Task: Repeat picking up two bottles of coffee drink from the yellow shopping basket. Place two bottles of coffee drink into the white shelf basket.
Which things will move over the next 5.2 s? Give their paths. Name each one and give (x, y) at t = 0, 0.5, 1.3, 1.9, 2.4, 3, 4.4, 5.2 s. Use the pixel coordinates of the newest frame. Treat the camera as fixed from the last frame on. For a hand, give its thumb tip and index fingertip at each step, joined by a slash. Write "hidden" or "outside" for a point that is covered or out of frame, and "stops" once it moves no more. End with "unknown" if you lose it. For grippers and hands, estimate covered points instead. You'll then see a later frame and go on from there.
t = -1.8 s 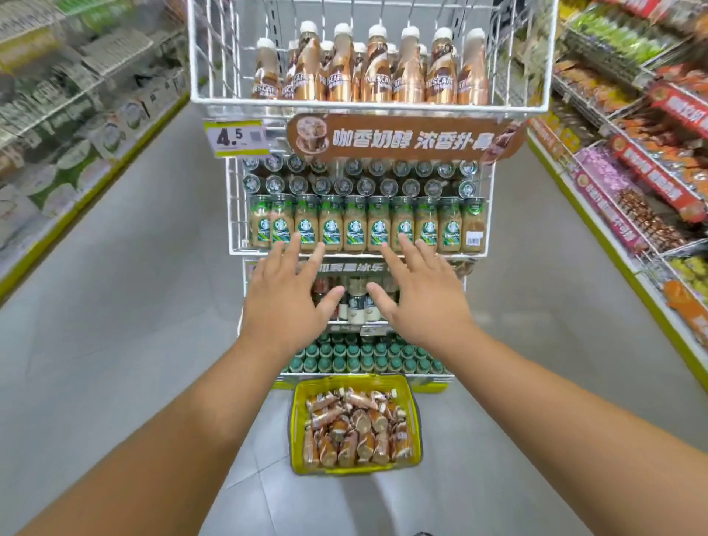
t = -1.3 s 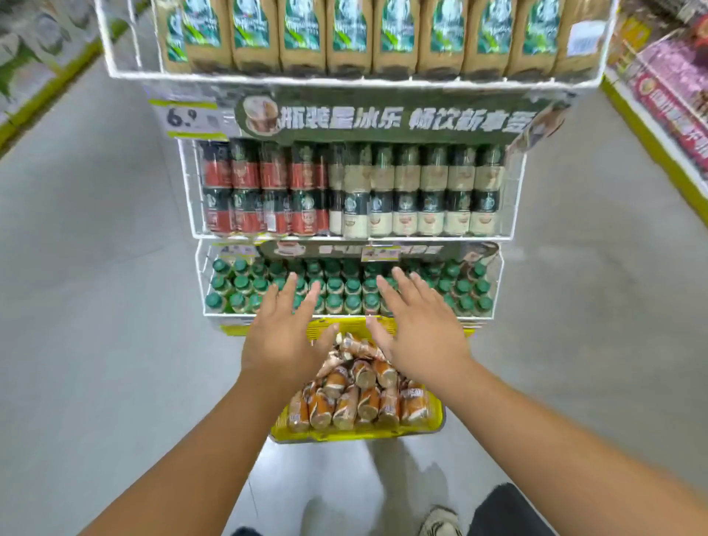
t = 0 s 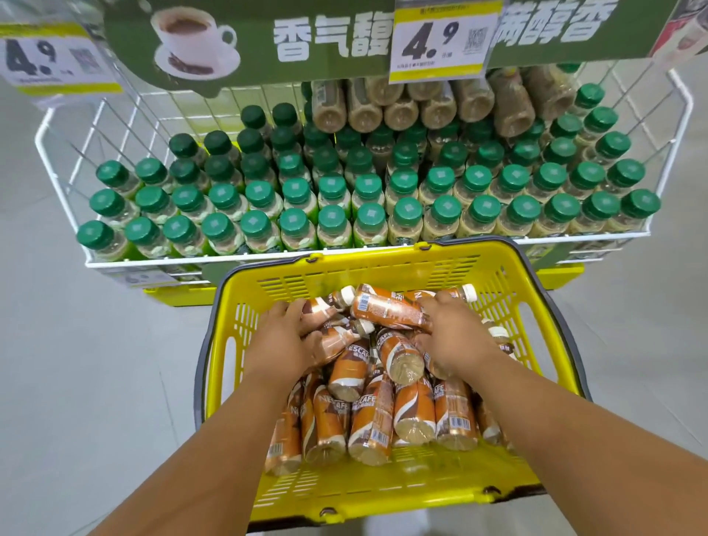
brown Nescafe coffee bottle: (321, 311) (324, 311) (336, 268) hidden hidden hidden hidden hidden
brown Nescafe coffee bottle: (388, 311) (408, 309) (420, 280) hidden hidden hidden hidden hidden
left hand: (317, 333)/(304, 304) (314, 331)/(301, 313) (345, 277)/(327, 258) unknown
right hand: (416, 336)/(420, 300) (415, 304)/(427, 291) (391, 248)/(399, 228) unknown

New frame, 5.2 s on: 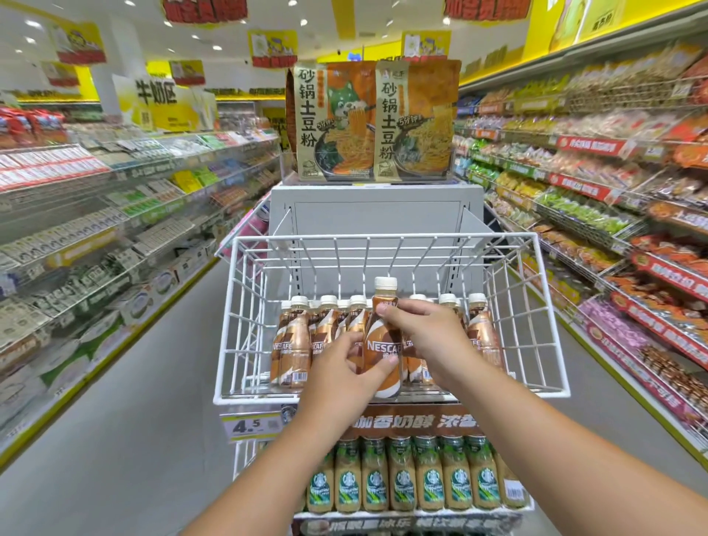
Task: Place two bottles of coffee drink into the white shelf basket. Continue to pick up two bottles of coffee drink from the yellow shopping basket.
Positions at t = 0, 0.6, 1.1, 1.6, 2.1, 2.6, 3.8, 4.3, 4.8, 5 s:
brown Nescafe coffee bottle: (384, 338) (323, 332) (272, 334) (267, 335) (271, 334) (268, 327) (268, 327) hidden hidden hidden
left hand: (394, 351)/(367, 328) (338, 344)/(321, 336) (280, 348)/(266, 354) (275, 354)/(254, 327) (277, 353)/(261, 331) (310, 354)/(286, 324) outside/(307, 489) outside outside outside
right hand: (376, 306)/(377, 310) (391, 334)/(407, 287) (404, 345)/(422, 297) (406, 350)/(423, 303) (416, 357)/(431, 312) (435, 368)/(449, 324) outside/(421, 505) outside outside outside

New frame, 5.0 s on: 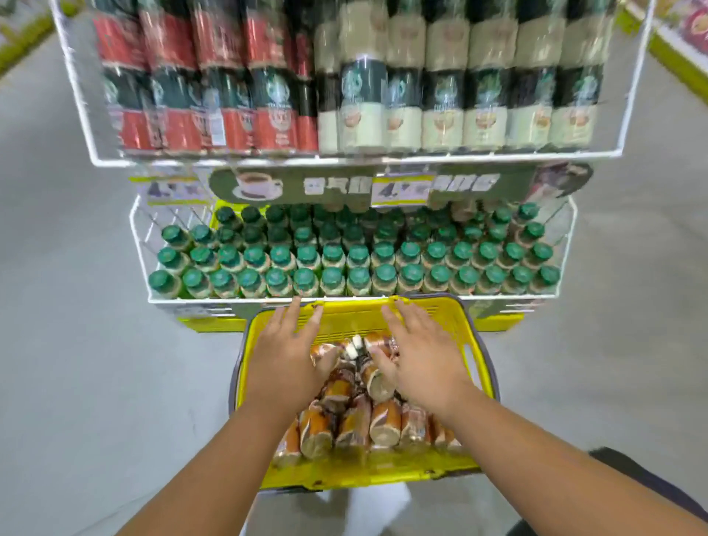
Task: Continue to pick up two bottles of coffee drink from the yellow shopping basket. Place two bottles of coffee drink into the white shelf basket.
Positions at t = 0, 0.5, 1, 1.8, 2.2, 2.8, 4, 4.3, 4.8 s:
brown Nescafe coffee bottle: hidden hidden (327, 366) (323, 342) (335, 334) hidden hidden hidden hidden
brown Nescafe coffee bottle: (375, 379) (375, 379) (349, 373) (363, 363) (392, 346) hidden hidden hidden hidden
left hand: (337, 351)/(317, 313) (338, 368)/(321, 332) (324, 383)/(317, 346) (334, 361)/(313, 338) (349, 340)/(325, 325) unknown
right hand: (372, 342)/(386, 303) (353, 371)/(365, 336) (356, 388)/(378, 365) (373, 363)/(370, 366) (380, 356)/(390, 333) unknown

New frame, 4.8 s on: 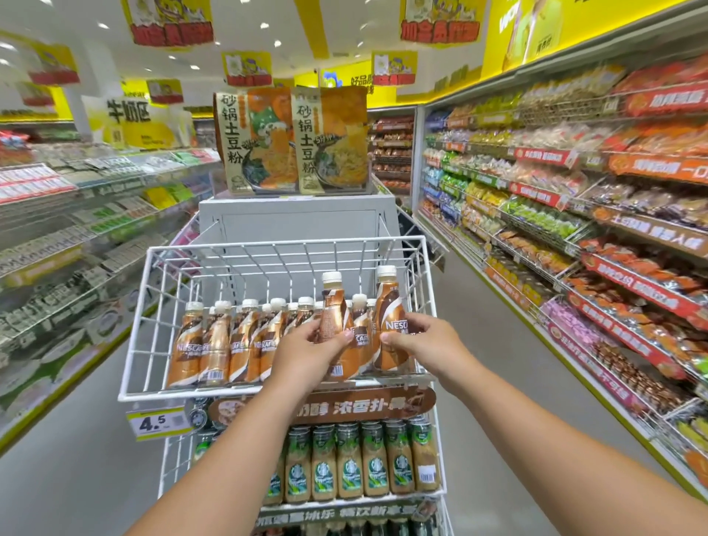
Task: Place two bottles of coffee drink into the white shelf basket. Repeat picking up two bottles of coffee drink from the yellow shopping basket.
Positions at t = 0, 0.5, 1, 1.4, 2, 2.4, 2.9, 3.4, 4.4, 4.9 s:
brown Nescafe coffee bottle: (389, 322) (383, 331) stops
left hand: (353, 325)/(322, 310) (358, 329)/(332, 318) (360, 333)/(339, 325) (329, 346)/(312, 311) (312, 437)/(294, 378) outside/(302, 491) outside outside outside outside
right hand: (383, 337)/(390, 319) (371, 342)/(389, 324) (365, 343)/(390, 325) (364, 351)/(389, 328) (348, 442)/(373, 382) outside/(400, 484) outside outside outside outside

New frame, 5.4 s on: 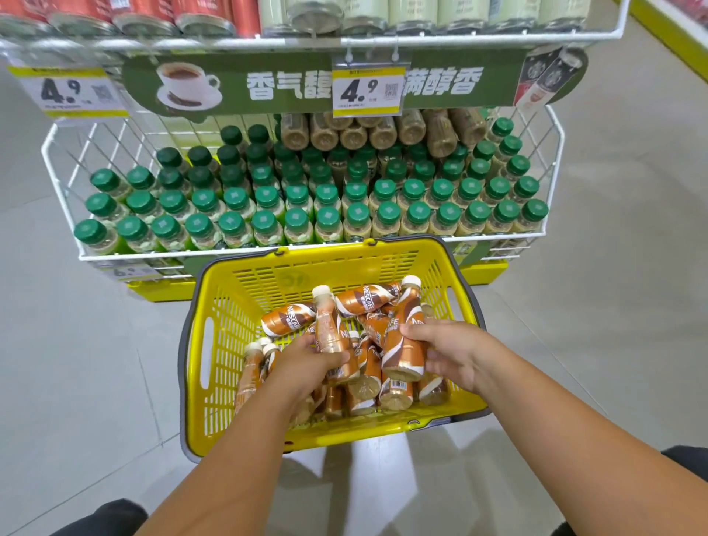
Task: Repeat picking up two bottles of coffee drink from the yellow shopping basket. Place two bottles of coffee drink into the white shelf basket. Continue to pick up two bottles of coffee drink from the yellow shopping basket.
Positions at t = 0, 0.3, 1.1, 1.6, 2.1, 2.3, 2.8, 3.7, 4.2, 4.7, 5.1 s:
brown Nescafe coffee bottle: (333, 336) (337, 299) hidden hidden hidden hidden hidden hidden hidden hidden hidden
brown Nescafe coffee bottle: (405, 332) (405, 297) hidden hidden hidden hidden hidden hidden hidden hidden hidden
left hand: (357, 352)/(327, 340) (351, 324)/(324, 300) unknown
right hand: (396, 334)/(402, 332) (400, 306)/(411, 283) unknown

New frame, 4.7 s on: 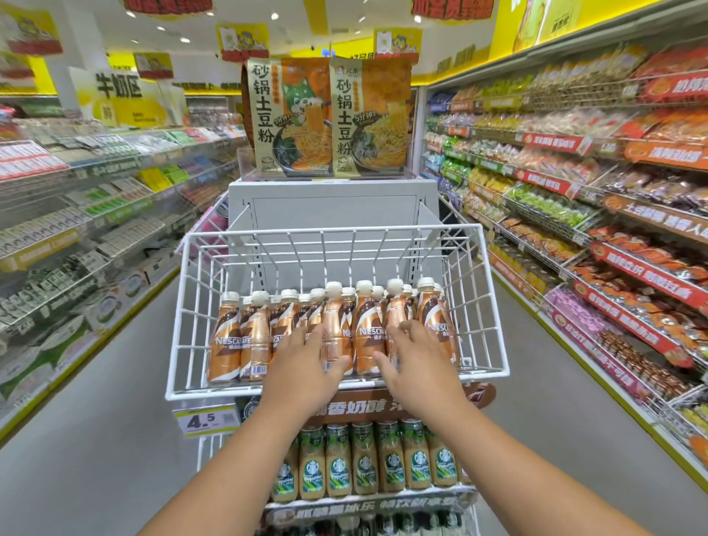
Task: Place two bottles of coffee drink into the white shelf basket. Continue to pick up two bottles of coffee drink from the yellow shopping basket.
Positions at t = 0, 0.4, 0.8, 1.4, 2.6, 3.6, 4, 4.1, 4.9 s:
left hand: (348, 353)/(322, 315) (344, 401)/(321, 349) (294, 516)/(278, 444) outside outside outside outside outside outside
right hand: (375, 352)/(390, 319) (373, 403)/(385, 351) (337, 512)/(362, 440) outside outside outside outside outside outside

